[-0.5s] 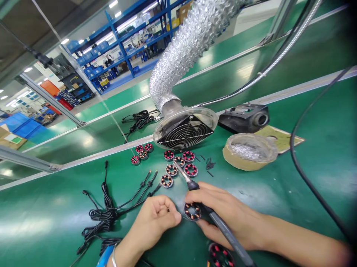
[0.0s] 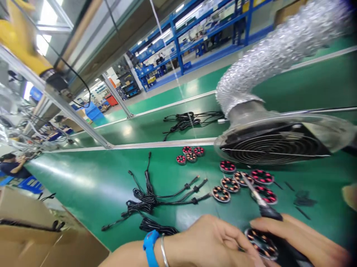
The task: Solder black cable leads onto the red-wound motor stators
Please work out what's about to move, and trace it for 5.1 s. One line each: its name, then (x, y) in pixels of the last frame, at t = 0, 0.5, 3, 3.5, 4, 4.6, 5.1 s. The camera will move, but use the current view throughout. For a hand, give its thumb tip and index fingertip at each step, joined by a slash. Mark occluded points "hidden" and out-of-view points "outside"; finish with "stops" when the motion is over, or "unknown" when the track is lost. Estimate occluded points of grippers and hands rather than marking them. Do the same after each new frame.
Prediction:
soldering iron: (301, 248) (292, 237) hidden hidden hidden outside outside
solder wire: (189, 115) (177, 138) (199, 132) (199, 132) (199, 132) (204, 155) (174, 140)
black cable bundle: (185, 120) (185, 120) (153, 124) (137, 133) (142, 168) stops
left hand: outside (192, 185)/(191, 186) (175, 119)/(173, 115) (138, 116)/(135, 113) (174, 173)/(176, 173) (247, 251)/(252, 243) (195, 204)/(195, 202)

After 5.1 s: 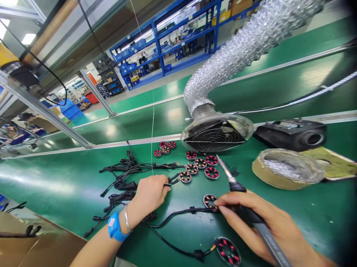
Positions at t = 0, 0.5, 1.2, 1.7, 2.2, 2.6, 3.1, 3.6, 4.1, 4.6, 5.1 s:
soldering iron: (252, 215) (234, 210) (244, 206) (246, 199) (239, 201) (241, 200) (240, 200) (284, 196) (283, 198) (278, 203) (279, 204)
solder wire: (153, 137) (157, 133) (158, 136) (157, 132) (167, 130) (167, 129) (162, 128) (160, 130) stops
copper-wound motor stator: (211, 202) (212, 201) (223, 200) (221, 198) (218, 195) (217, 194) (214, 192) (225, 190) stops
black cable bundle: (146, 217) (140, 209) (146, 201) (155, 189) (154, 187) (154, 188) (155, 186) (156, 186) (158, 185) stops
black cable bundle: (120, 198) (139, 197) (139, 197) hidden hidden hidden hidden hidden hidden hidden hidden
left hand: (167, 188)/(167, 186) (191, 201)/(191, 200) (195, 191)/(197, 200) (217, 191)/(210, 207) (207, 182)/(204, 191) (210, 190)/(209, 198) (211, 187)/(205, 194) (206, 183)/(204, 190) stops
right hand: (226, 205)/(220, 201) (227, 207)/(210, 190) (223, 197)/(215, 191) (223, 192)/(220, 181) (219, 192)/(216, 186) (220, 187)/(212, 184) (221, 184)/(214, 183) (253, 189)/(242, 183) (253, 190)/(243, 189) (252, 195)/(238, 192) (255, 197)/(238, 191)

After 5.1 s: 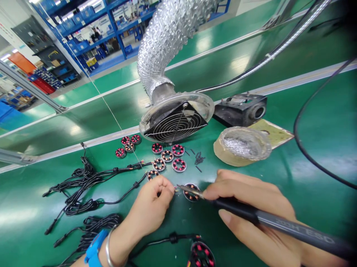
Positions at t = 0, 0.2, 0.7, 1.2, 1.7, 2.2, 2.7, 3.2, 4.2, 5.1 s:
soldering iron: (251, 214) (252, 214) (244, 202) (216, 207) (213, 209) (209, 199) (259, 218) (261, 225) (210, 213) (212, 209)
solder wire: (120, 128) (120, 127) (116, 126) (115, 125) (111, 125) (113, 126) stops
copper-wound motor stator: (191, 192) (191, 192) (191, 192) (190, 191) (189, 191) (188, 190) (189, 190) (189, 190) hidden (183, 190)
left hand: (174, 185)/(171, 197) (174, 185)/(171, 197) (176, 186)/(172, 198) (177, 192)/(175, 204) (184, 192)/(175, 203) (179, 190)/(173, 197) (178, 190)/(174, 201) (179, 191)/(174, 201) (180, 190)/(175, 207) (180, 193)/(172, 205)
right hand: (223, 202)/(206, 203) (223, 202)/(207, 204) (211, 190)/(196, 179) (191, 191)/(180, 197) (191, 193)/(180, 197) (187, 188)/(177, 184) (222, 207)/(201, 196) (231, 211)/(213, 211) (190, 194)/(176, 198) (190, 197)/(180, 196)

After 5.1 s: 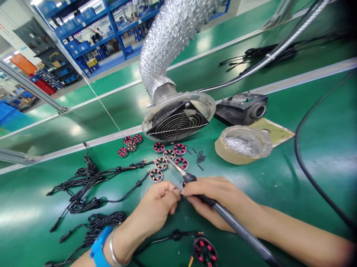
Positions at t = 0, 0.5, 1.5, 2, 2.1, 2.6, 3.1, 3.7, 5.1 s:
soldering iron: (215, 205) (215, 193) (258, 225) (290, 209) (271, 206) (211, 199) (202, 198) (195, 194) (209, 240)
solder wire: (117, 126) (117, 127) (118, 127) (117, 127) (118, 127) (108, 119) (110, 107) (105, 102) (79, 148)
copper-wound motor stator: (186, 188) (186, 184) (187, 185) (187, 185) (187, 185) (184, 185) (182, 192) (181, 189) (198, 221)
large red-wound motor stator: (206, 252) (206, 252) (206, 252) (206, 252) (206, 252) (206, 252) (206, 252) (206, 252) outside
black cable bundle: (104, 224) (106, 222) (107, 221) (106, 222) (104, 223) (98, 229) (100, 226) (107, 223) (98, 254)
left hand: (183, 191)/(175, 202) (176, 191)/(173, 195) (180, 187)/(171, 197) (181, 188)/(172, 197) (179, 189)/(172, 197) (176, 183)/(173, 193) (175, 196)/(178, 203) (172, 191)/(173, 203) (91, 265)/(100, 225)
right hand: (193, 194)/(183, 193) (190, 187)/(182, 182) (225, 210)/(208, 209) (250, 202)/(230, 187) unknown

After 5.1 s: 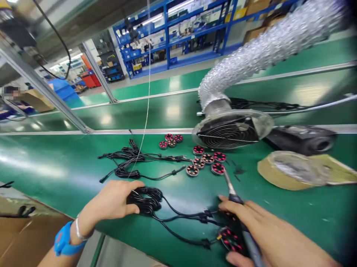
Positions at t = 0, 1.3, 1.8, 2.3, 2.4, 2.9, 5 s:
soldering iron: (243, 226) (244, 227) (225, 199) (206, 171) (171, 149) (148, 105) hidden
solder wire: (146, 126) outside stops
copper-wound motor stator: (230, 215) (232, 215) (213, 192) (194, 168) hidden hidden (136, 105)
large red-wound motor stator: (230, 241) (238, 240) hidden hidden hidden hidden (135, 113)
black cable bundle: (145, 200) (142, 188) (142, 196) (112, 169) (101, 148) (112, 110) (112, 110)
black cable bundle: (127, 190) (128, 173) stops
black cable bundle: (241, 105) (241, 105) (241, 105) (241, 105) (241, 105) (241, 105) (90, 72)
left hand: (137, 206)/(143, 186) (169, 196)/(172, 199) (133, 207)/(135, 187) (99, 174)/(103, 170) (94, 151)/(94, 148) (114, 121)/(112, 119) (87, 32)/(92, 44)
right hand: (232, 244)/(222, 209) (226, 227)/(225, 207) unknown

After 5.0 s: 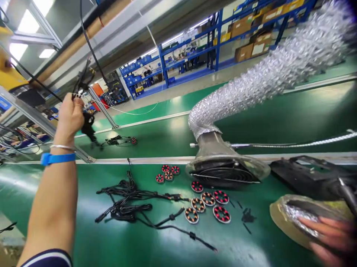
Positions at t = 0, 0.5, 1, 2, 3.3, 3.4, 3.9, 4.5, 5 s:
solder wire: (153, 108) (178, 158) (147, 163) (179, 160) (187, 177) (194, 169) (170, 162) (187, 167) (170, 159)
black cable bundle: (86, 122) (119, 214) (123, 212) stops
red-wound motor stator: (221, 214) (221, 214) (221, 213) outside outside outside outside outside outside
left hand: (82, 98)/(87, 103) (149, 227)/(155, 233) outside/(157, 263) (214, 262)/(223, 261) outside outside outside outside outside

